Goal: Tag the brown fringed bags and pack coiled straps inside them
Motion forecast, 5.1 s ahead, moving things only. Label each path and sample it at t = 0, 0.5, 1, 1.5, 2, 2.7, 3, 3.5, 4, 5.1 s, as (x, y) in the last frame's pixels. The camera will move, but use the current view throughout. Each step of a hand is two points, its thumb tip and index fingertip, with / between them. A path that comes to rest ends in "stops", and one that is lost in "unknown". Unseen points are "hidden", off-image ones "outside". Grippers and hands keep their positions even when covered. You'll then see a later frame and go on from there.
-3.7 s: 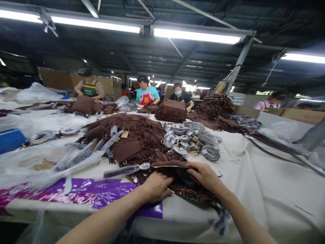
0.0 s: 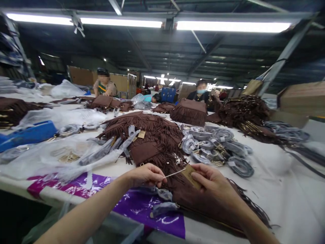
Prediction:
brown fringed bag: (213, 201) (213, 201) (213, 201) (213, 201) (213, 201) (219, 203) stops
kraft paper tag with string: (192, 176) (195, 179) (194, 182) (194, 185) (203, 187) (198, 184) (196, 183) (198, 184) (200, 184) (201, 184)
left hand: (166, 179)/(165, 183) (162, 178)/(167, 180) (162, 182)/(164, 179) (160, 185)/(168, 189) (168, 172)/(165, 173) (168, 190)/(169, 190) (162, 194)/(161, 197) (175, 207)/(168, 201) (167, 194)/(167, 196) (167, 195)/(166, 198)
right hand: (191, 175)/(187, 172) (193, 177)/(189, 174) (192, 179)/(188, 176) (191, 182)/(188, 180) (202, 181)/(199, 181) (178, 186)/(178, 191) (180, 189)/(180, 194) (181, 190)/(181, 196) (184, 190)/(184, 197) (185, 193)/(183, 199)

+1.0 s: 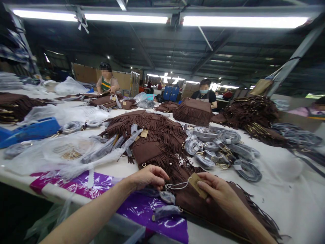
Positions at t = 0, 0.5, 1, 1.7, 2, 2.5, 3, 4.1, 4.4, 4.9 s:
brown fringed bag: (216, 203) (216, 203) (216, 203) (226, 209) (227, 208) (227, 208) (227, 208) (227, 208) (227, 208) (228, 211)
kraft paper tag with string: (199, 186) (198, 189) (208, 191) (203, 188) (201, 187) (202, 188) (205, 188) (206, 188) (206, 188) (205, 186)
left hand: (165, 184)/(167, 181) (163, 186)/(170, 191) (172, 174)/(168, 174) (171, 192)/(172, 193) (164, 196)/(163, 200) (177, 210)/(170, 203) (170, 197)/(169, 198) (170, 198)/(168, 201) (165, 195)/(167, 198) (168, 189)/(173, 193)
right hand: (196, 182)/(192, 179) (196, 186)/(192, 182) (207, 185)/(203, 184) (182, 190)/(181, 194) (183, 192)/(183, 198) (184, 193)/(184, 199) (187, 194)/(188, 200) (189, 196)/(186, 203) (187, 195)/(188, 204) (183, 190)/(184, 198)

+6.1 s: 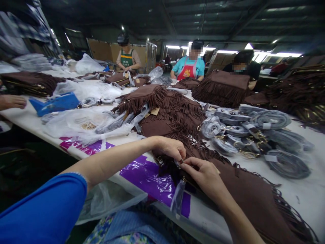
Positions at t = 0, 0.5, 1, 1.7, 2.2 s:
brown fringed bag: (239, 200) (237, 198) (238, 199) (235, 193) (235, 193)
left hand: (180, 161)/(181, 161) (170, 168)/(172, 171) (174, 167)/(174, 171) (169, 153)/(170, 155) (178, 162)/(176, 166)
right hand: (183, 164)/(183, 171) (180, 164)/(182, 171) (179, 164)/(181, 171) (176, 160)/(173, 165) (180, 157)/(180, 164)

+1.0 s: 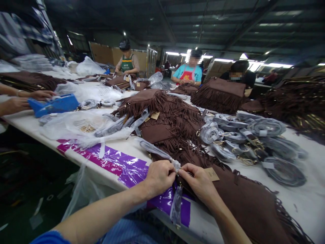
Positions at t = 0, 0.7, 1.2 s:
left hand: (174, 173)/(174, 177) (169, 159)/(170, 160) (178, 168)/(176, 172)
right hand: (179, 170)/(180, 177) (176, 166)/(174, 170) (180, 163)/(180, 170)

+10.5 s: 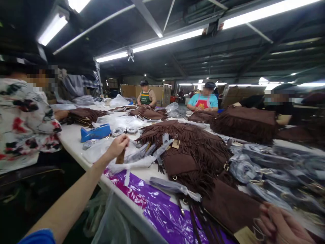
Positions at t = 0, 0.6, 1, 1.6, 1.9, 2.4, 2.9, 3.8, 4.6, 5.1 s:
brown fringed bag: (239, 213) (239, 213) (239, 213) (239, 213) (239, 213) (239, 213) outside (270, 240) (272, 235) (276, 239)
left hand: (129, 141)/(128, 144) (211, 198)/(205, 205) (209, 192)/(203, 200) (193, 195)/(193, 196) (192, 194)/(196, 198) (185, 199)/(191, 202) (184, 206)/(191, 209) (196, 208)/(196, 211) (198, 200)/(197, 202) (200, 200)/(195, 203)

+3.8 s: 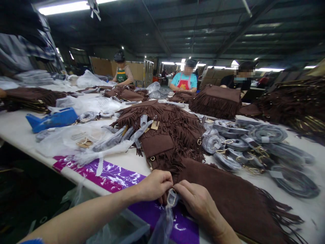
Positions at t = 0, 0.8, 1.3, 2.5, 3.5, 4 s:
brown fringed bag: (229, 200) (231, 196) (234, 198) (225, 199) (221, 195) (191, 179)
kraft paper tag with string: hidden (192, 209) (192, 209) hidden (138, 167) (134, 170)
left hand: (171, 185)/(172, 188) (173, 178)/(172, 180) (175, 178)/(171, 181) (170, 176)/(176, 174) (173, 183)/(176, 189) (125, 164)/(129, 163)
right hand: (179, 191)/(175, 193) (175, 170)/(176, 177) (176, 171)/(175, 175) (169, 174)/(168, 178) (254, 241)/(245, 229) (195, 166)/(186, 158)

